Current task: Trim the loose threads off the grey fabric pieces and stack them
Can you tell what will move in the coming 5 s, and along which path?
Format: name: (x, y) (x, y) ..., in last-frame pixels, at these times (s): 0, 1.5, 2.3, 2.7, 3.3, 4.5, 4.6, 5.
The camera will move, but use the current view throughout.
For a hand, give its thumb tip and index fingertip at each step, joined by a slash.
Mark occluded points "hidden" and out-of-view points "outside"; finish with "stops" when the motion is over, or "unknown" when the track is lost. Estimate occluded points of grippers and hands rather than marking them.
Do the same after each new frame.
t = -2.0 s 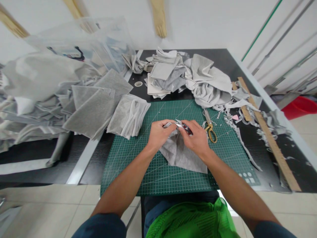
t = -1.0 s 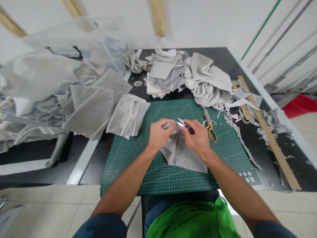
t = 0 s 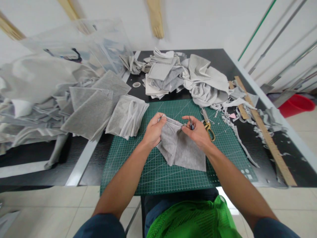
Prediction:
grey fabric piece: (179, 144) (174, 140) stops
small dark thread snips: (191, 125) (193, 124) (194, 125) (195, 124) (187, 125) (185, 128) (185, 128) (191, 123)
left hand: (167, 115)/(166, 120) (170, 129)/(162, 130) (172, 128)/(177, 127) (179, 129)/(180, 129) (175, 124)/(176, 123) stops
right hand: (183, 128)/(182, 120) (185, 126)/(186, 124) (182, 127)/(183, 119) (184, 124)/(185, 119) (181, 127)/(181, 121) (180, 128)/(176, 124) (181, 127)/(177, 124) (185, 123)/(186, 119)

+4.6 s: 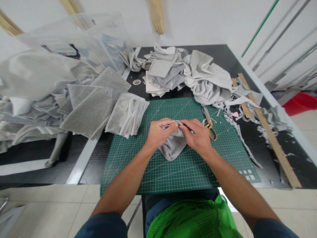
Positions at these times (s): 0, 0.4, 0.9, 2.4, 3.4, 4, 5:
grey fabric piece: (173, 141) (175, 140) (175, 143) (173, 144) (173, 144) (172, 132) (176, 126)
small dark thread snips: (187, 127) (193, 122) (189, 126) (187, 128) (187, 128) (198, 120) (194, 123)
left hand: (179, 125)/(179, 125) (177, 125)/(177, 124) (180, 127)/(178, 124) (178, 126)/(178, 124) (179, 125)/(178, 125) (158, 110)/(157, 114) unknown
right hand: (182, 127)/(178, 123) (186, 122)/(187, 118) (181, 128)/(180, 124) (181, 129)/(178, 124) (182, 127)/(178, 126) (189, 119)/(190, 126) (190, 126)/(191, 115)

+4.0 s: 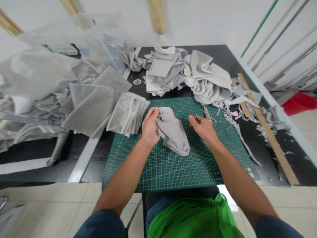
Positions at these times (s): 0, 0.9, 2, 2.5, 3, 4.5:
grey fabric piece: (172, 131) (176, 125) (173, 121) (168, 125) (127, 112) (125, 113)
small dark thread snips: (198, 119) (194, 122) (197, 121) (186, 111) (142, 103) (185, 108)
bunch of folded grey fabric: (161, 68) (161, 68) (161, 68) (161, 68) (161, 68) (169, 80)
right hand: (189, 117)/(190, 124) (190, 125)/(191, 114) (193, 122)/(191, 118) (181, 111)/(180, 111) (140, 106)/(137, 101) (182, 97)/(181, 101)

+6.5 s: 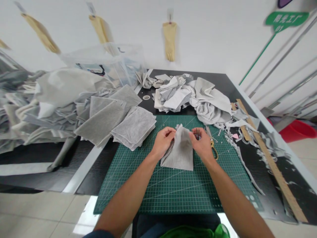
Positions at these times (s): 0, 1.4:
bunch of folded grey fabric: (179, 149) (187, 156)
left hand: (177, 134)/(177, 134) (181, 146)/(183, 137)
right hand: (189, 133)/(191, 132) (182, 140)/(185, 136)

